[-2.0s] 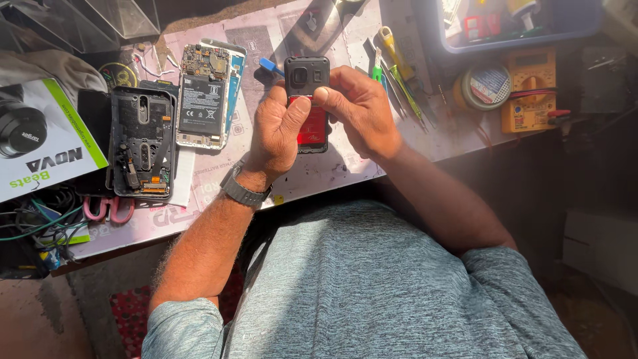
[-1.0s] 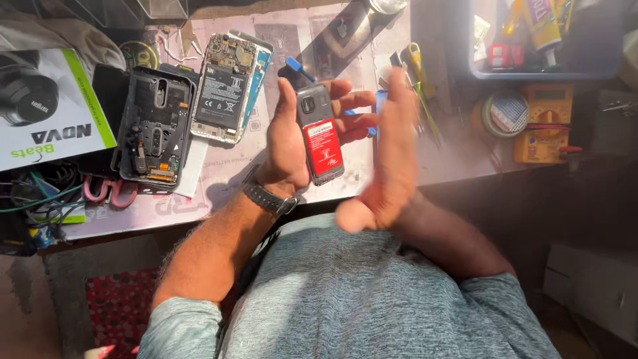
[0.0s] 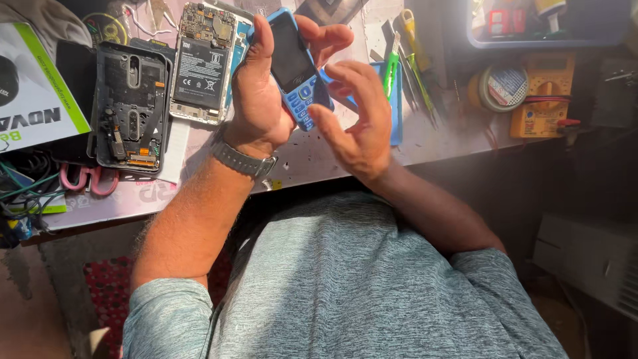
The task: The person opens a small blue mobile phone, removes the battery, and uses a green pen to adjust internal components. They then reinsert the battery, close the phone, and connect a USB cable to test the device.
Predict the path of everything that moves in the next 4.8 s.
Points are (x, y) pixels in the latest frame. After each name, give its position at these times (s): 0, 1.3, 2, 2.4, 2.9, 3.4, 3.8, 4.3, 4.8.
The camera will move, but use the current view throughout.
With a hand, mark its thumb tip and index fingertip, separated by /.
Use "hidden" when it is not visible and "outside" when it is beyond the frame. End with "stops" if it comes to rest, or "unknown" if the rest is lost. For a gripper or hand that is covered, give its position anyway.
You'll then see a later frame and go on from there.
small blue keypad phone: (297, 72) (317, 57) stops
left hand: (259, 35)/(314, 50) (307, 71)/(314, 35) (312, 71)/(316, 38) stops
right hand: (315, 121)/(329, 78) (338, 78)/(337, 70) (341, 77)/(340, 68) stops

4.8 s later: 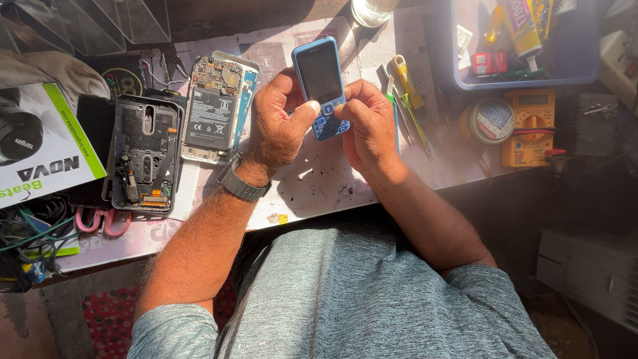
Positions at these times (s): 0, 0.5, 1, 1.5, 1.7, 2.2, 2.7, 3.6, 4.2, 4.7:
small blue keypad phone: (321, 90) (322, 90) (323, 89) (322, 89) (321, 89) (310, 81) (308, 73) (291, 80) stops
left hand: (314, 107)/(318, 76) (314, 108)/(319, 79) (317, 110)/(320, 89) (319, 111)/(322, 89) (319, 112)/(323, 90) (307, 100)/(309, 80) (306, 108)/(309, 82) (298, 102)/(298, 84) (299, 100)/(299, 88) (299, 99)/(300, 89)
right hand: (342, 107)/(340, 101) (342, 107)/(341, 101) (342, 109)/(342, 101) (343, 109)/(343, 101) (343, 109)/(342, 102) (331, 111)/(328, 94) (309, 121)/(309, 96) (294, 139)/(291, 103) stops

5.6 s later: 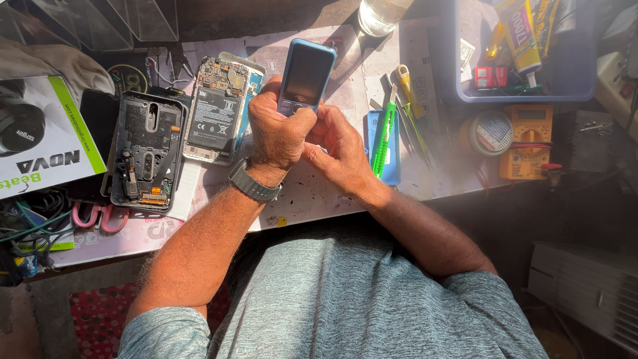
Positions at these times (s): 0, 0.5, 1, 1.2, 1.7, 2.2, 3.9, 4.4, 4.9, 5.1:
small blue keypad phone: (304, 87) (304, 86) (304, 85) (307, 85) (315, 85) (284, 88) (303, 113) (329, 91) (356, 112) (381, 145)
left hand: (307, 108)/(307, 99) (308, 107)/(308, 99) (310, 108)/(311, 97) (309, 109)/(311, 97) (306, 112)/(317, 94) (279, 78)/(308, 76) (292, 101)/(306, 101) (300, 70)/(333, 85) (374, 125)/(375, 105) (400, 181)/(400, 153)
right hand: (299, 147)/(301, 113) (300, 147)/(302, 111) (301, 148)/(303, 110) (300, 147)/(304, 111) (312, 126)/(306, 109) (320, 129)/(319, 97) unknown

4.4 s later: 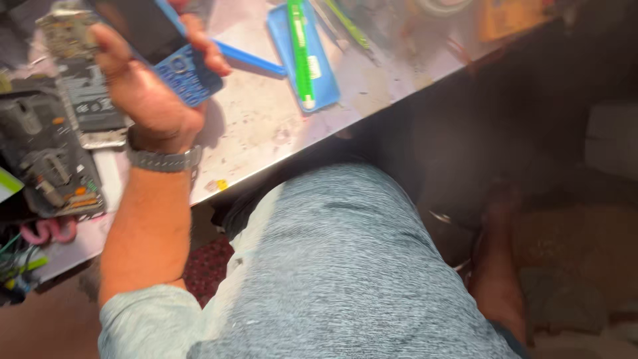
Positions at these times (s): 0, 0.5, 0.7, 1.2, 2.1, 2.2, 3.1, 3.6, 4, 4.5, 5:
small blue keypad phone: (164, 45) (171, 70) (236, 94) (294, 108) (261, 69) (266, 70) (269, 73) (264, 76) (261, 84) (236, 108) (236, 108)
black USB cable: hidden hidden (472, 134) (378, 127) (310, 138) (307, 139) (301, 134) (299, 135) (293, 138) (255, 162) (257, 152)
left hand: (92, 44)/(173, 31) (196, 78)/(205, 42) (284, 128)/(274, 89) (323, 127)/(318, 96) (233, 50)/(277, 32) (237, 49)/(281, 34) (240, 54)/(284, 39) (230, 55)/(279, 40) (231, 68)/(282, 64) (200, 96)/(246, 88) (202, 96)/(249, 87)
right hand: (488, 152)/(488, 153) (448, 188)/(448, 186) (434, 153)/(433, 147) (357, 135)/(354, 124) (314, 147)/(315, 133) (310, 147)/(312, 135) (304, 141)/(305, 129) (301, 143)/(304, 132) (296, 146)/(296, 132) (262, 170)/(260, 159) (265, 158)/(265, 149)

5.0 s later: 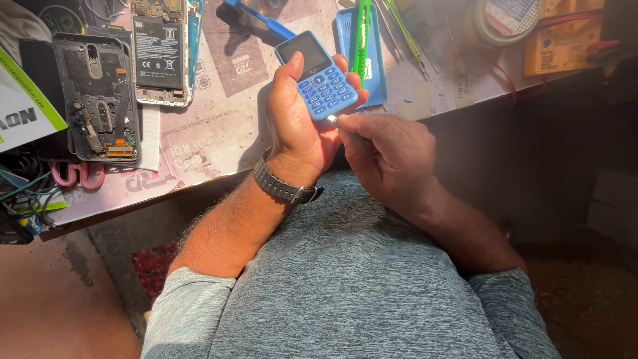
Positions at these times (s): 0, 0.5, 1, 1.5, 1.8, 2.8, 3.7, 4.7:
small blue keypad phone: (317, 76) (293, 61) (320, 23) (319, 16) (310, 18) (304, 5) outside (306, 2)
black USB cable: (337, 121) (338, 113) (365, 113) (362, 113) (352, 115) (328, 96) (332, 87) (322, 88)
left hand: (291, 55)/(334, 59) (289, 59)/(313, 33) outside outside outside outside outside outside
right hand: (342, 129)/(347, 119) (343, 124)/(348, 115) (486, 276)/(453, 179) (560, 350)/(468, 316) (435, 334)/(396, 338) (139, 217)/(129, 179) (148, 216)/(138, 178) (87, 148)/(110, 150)

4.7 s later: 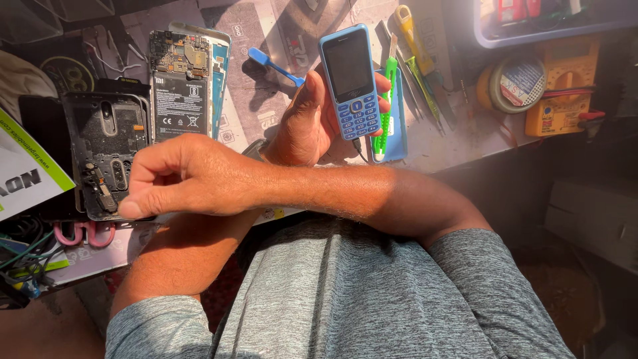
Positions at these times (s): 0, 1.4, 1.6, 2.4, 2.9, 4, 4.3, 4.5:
small blue keypad phone: (352, 83) (379, 85) (380, 82) (347, 86) (351, 95) (348, 88) stops
black USB cable: (362, 156) (395, 159) (394, 153) (359, 160) stops
left hand: (304, 77)/(368, 65) (326, 92)/(378, 71) (327, 84)/(387, 71) (298, 83)/(361, 68) (305, 91)/(363, 79) stops
right hand: (133, 220)/(146, 215) (143, 224)/(161, 211) (113, 228)/(134, 217) (131, 230)/(149, 221) (133, 234)/(154, 221) (131, 232)/(149, 221) (132, 233)/(149, 224) unknown

